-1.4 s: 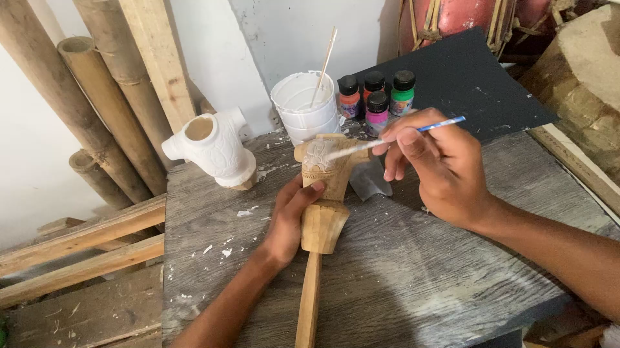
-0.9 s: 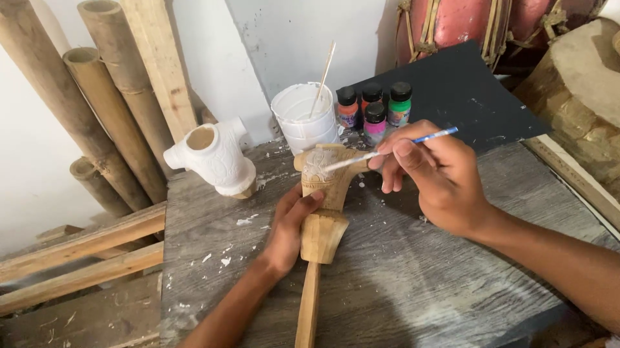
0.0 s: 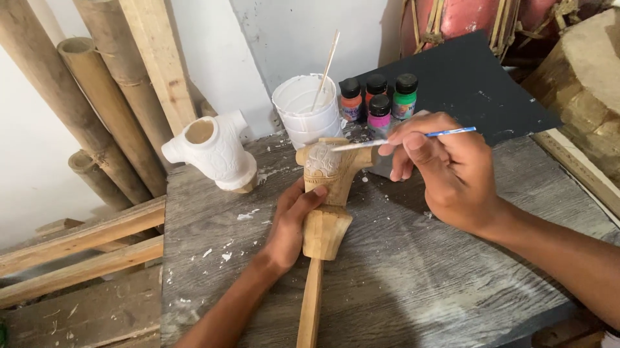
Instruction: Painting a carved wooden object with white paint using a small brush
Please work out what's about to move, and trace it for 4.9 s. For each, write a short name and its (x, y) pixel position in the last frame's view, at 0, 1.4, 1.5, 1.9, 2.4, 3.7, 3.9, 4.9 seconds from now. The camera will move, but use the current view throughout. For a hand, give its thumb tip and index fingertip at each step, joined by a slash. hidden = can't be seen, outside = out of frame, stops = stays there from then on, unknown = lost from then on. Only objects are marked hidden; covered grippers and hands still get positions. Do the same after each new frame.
small blue-handled paintbrush: (403, 139) (401, 153) (396, 158) (404, 146) (399, 162) (398, 168) (396, 172) (405, 161)
right hand: (415, 140)/(398, 143) (410, 157)/(394, 152) (406, 161)/(385, 157) (413, 149)/(395, 150) (407, 170)/(387, 161) (406, 176)/(386, 170) (402, 179)/(382, 175) (413, 165)/(392, 162)

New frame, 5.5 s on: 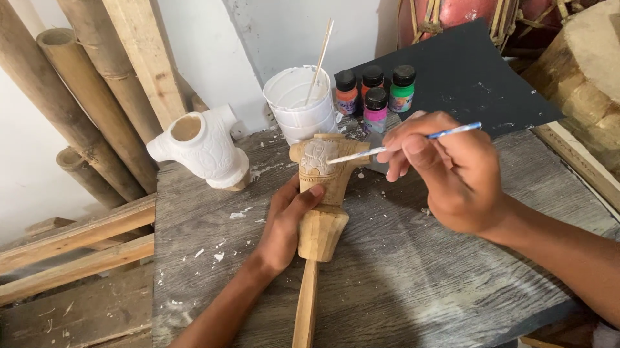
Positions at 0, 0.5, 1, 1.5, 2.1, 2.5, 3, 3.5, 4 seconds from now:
small blue-handled paintbrush: (404, 144) (408, 134) (408, 132) (409, 134) (405, 139) (405, 135) (403, 133) (402, 132) (397, 131)
right hand: (414, 147)/(393, 146) (413, 134)/(396, 134) (414, 132)/(399, 134) (414, 134)/(395, 138) (413, 143)/(393, 145) (413, 138)/(393, 143) (413, 134)/(394, 138) (411, 135)/(391, 136) (409, 132)/(388, 136)

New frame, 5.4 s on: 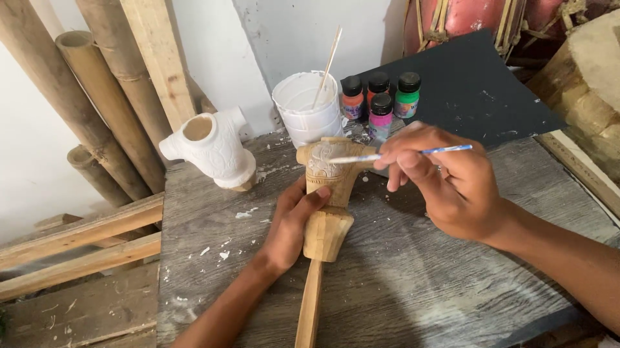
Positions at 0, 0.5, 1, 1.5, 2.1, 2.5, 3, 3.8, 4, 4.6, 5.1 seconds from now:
small blue-handled paintbrush: (401, 155) (399, 165) (392, 173) (389, 174) (384, 181) (385, 173) (394, 158) (402, 152) (404, 154) (405, 156) (408, 157)
right hand: (409, 162)/(384, 162) (409, 171)/(383, 167) (402, 180)/(375, 176) (402, 182)/(376, 176) (398, 194)/(373, 186) (395, 184)/(377, 175) (407, 165)/(377, 164) (414, 160)/(390, 160) (417, 158)/(390, 158) (415, 158)/(391, 159) (418, 162)/(390, 168)

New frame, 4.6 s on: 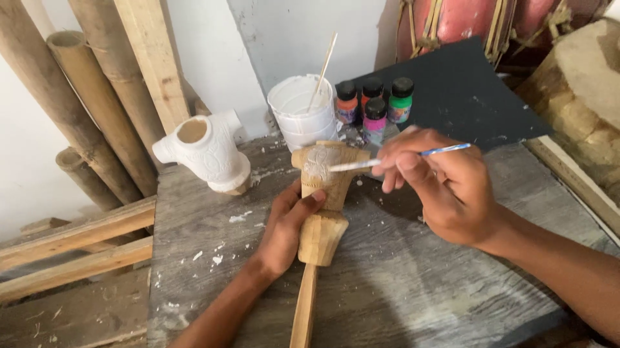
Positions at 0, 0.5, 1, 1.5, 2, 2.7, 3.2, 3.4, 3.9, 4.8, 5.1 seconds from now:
small blue-handled paintbrush: (399, 158) (402, 159) (405, 160) (403, 159) (400, 160) (404, 157) (404, 158) (402, 161) (403, 156) (407, 155) (408, 148)
right hand: (408, 160)/(385, 161) (412, 164)/(384, 170) (412, 165)/(387, 170) (411, 163)/(382, 167) (410, 164)/(383, 166) (413, 160)/(387, 164) (413, 162)/(394, 165) (411, 164)/(386, 168) (413, 159)/(388, 162) (416, 159)/(391, 162) (416, 150)/(395, 155)

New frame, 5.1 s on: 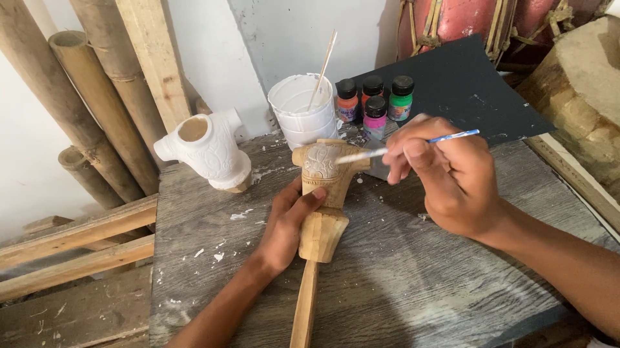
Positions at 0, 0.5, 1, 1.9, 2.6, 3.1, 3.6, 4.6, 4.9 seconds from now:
small blue-handled paintbrush: (407, 147) (407, 138) (408, 132) (324, 70) (320, 88) (322, 84) (323, 82) (355, 69) (369, 60)
right hand: (415, 148)/(395, 154) (412, 140)/(393, 145) (423, 132)/(401, 138) (312, 75)/(311, 88) (321, 80)/(336, 77) (316, 74)/(328, 80) (316, 66)/(326, 70) (372, 45)/(360, 54) (396, 28)/(385, 37)

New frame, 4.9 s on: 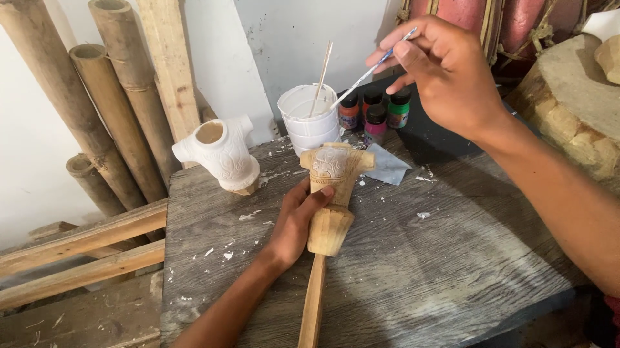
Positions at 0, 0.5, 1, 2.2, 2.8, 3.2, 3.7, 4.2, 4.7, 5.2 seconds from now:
small blue-handled paintbrush: (373, 69) (379, 67) (372, 79) (385, 75) (399, 68) (394, 105) (397, 123) (408, 126) (405, 136) (405, 138)
right hand: (396, 42)/(387, 49) (405, 45)/(397, 50) (393, 60)/(396, 63) (411, 58)/(411, 63) (428, 54)/(430, 53) (422, 91)/(419, 90) (413, 114)/(418, 102) (419, 124)/(420, 117) (416, 138)/(421, 126) (415, 141)/(417, 129)

